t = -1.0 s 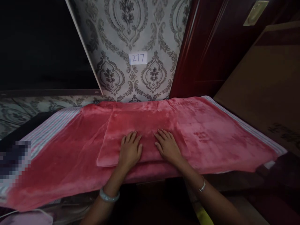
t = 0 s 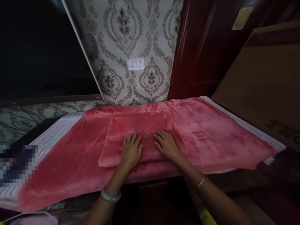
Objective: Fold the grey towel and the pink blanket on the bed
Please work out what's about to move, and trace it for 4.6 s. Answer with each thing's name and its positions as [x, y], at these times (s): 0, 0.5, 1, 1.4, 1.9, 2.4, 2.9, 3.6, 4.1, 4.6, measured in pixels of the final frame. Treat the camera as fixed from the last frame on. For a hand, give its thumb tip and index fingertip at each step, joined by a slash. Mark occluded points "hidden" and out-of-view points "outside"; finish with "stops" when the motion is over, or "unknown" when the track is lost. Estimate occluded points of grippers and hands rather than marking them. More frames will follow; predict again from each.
left hand: [140, 144]/[141, 137] [151, 143]/[152, 136] [151, 144]/[152, 136] [150, 144]/[151, 136] [160, 143]/[161, 138] [162, 144]/[163, 137] [162, 144]/[163, 138] [135, 144]/[136, 139] [126, 145]/[126, 139] [125, 145]/[126, 139]
right hand: [156, 142]/[152, 135] [162, 139]/[160, 133] [163, 139]/[160, 133] [162, 139]/[160, 133] [168, 138]/[164, 132] [167, 139]/[164, 133] [167, 139]/[164, 133] [163, 139]/[160, 134] [148, 146]/[144, 138] [149, 146]/[145, 139]

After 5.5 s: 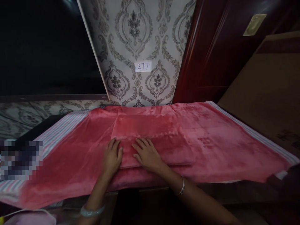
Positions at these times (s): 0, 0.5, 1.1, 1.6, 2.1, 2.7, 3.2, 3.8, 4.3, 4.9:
left hand: [120, 147]/[121, 141] [120, 147]/[121, 141] [120, 155]/[120, 144] [121, 164]/[120, 146] [114, 162]/[121, 149] [112, 161]/[114, 148] [112, 163]/[114, 149] [103, 140]/[101, 131] [104, 106]/[102, 102] [134, 128]/[133, 121]
right hand: [133, 154]/[131, 145] [134, 155]/[132, 145] [158, 163]/[149, 153] [177, 161]/[169, 147] [185, 161]/[178, 145] [186, 158]/[183, 141] [185, 159]/[187, 143] [193, 137]/[193, 127] [183, 106]/[185, 100] [159, 127]/[157, 121]

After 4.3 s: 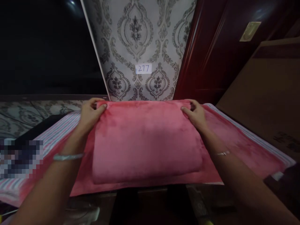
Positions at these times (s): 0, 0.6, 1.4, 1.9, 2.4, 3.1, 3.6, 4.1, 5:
folded pink plush blanket: [147, 140] [145, 146] stops
left hand: [105, 106]/[104, 103] [134, 128]/[132, 122] [150, 147]/[151, 135] [152, 162]/[152, 146] [151, 162]/[152, 148] [149, 155]/[153, 147] [165, 141]/[165, 133] [173, 171]/[179, 156] [135, 147]/[137, 137]
right hand: [182, 108]/[183, 102] [158, 128]/[157, 122] [143, 130]/[140, 126] [145, 129]/[143, 121] [145, 129]/[143, 122] [148, 123]/[145, 117] [156, 125]/[150, 120] [156, 125]/[151, 120] [127, 127]/[122, 123]

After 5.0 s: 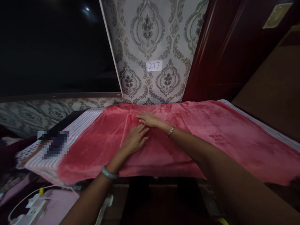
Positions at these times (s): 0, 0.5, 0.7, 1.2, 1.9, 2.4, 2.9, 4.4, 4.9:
left hand: [147, 138]/[149, 130] [152, 163]/[157, 149] [149, 170]/[158, 158] [137, 164]/[144, 153] [141, 148]/[141, 138] [139, 158]/[143, 144] [135, 164]/[141, 151] [150, 122]/[153, 119] [159, 113]/[162, 113]
right hand: [139, 121]/[135, 117] [138, 126]/[133, 122] [138, 126]/[134, 122] [135, 123]/[131, 119] [126, 124]/[125, 124] [126, 124]/[124, 124] [126, 124]/[124, 124] [146, 157]/[138, 146] [155, 138]/[148, 132]

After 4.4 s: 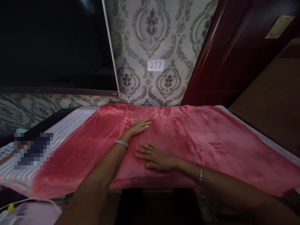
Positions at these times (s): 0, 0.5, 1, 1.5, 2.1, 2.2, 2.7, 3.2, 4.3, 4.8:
left hand: [148, 126]/[151, 123] [159, 117]/[162, 117] [161, 120]/[165, 122] [163, 120]/[165, 122] [171, 114]/[174, 116] [175, 114]/[178, 118] [177, 120]/[179, 122] [177, 122]/[180, 122] [175, 120]/[178, 120] [165, 119]/[164, 116]
right hand: [144, 168]/[135, 154] [155, 146]/[147, 138] [153, 140]/[147, 132] [160, 160]/[149, 148] [170, 146]/[160, 135] [169, 137]/[161, 130] [167, 137]/[161, 129] [181, 162]/[170, 149] [174, 135]/[170, 126] [173, 133]/[169, 125]

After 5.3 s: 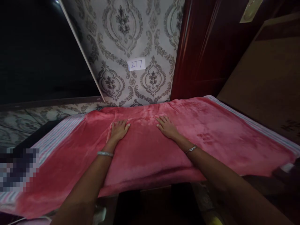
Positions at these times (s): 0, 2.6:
left hand: [128, 124]/[127, 120] [114, 123]/[113, 125]

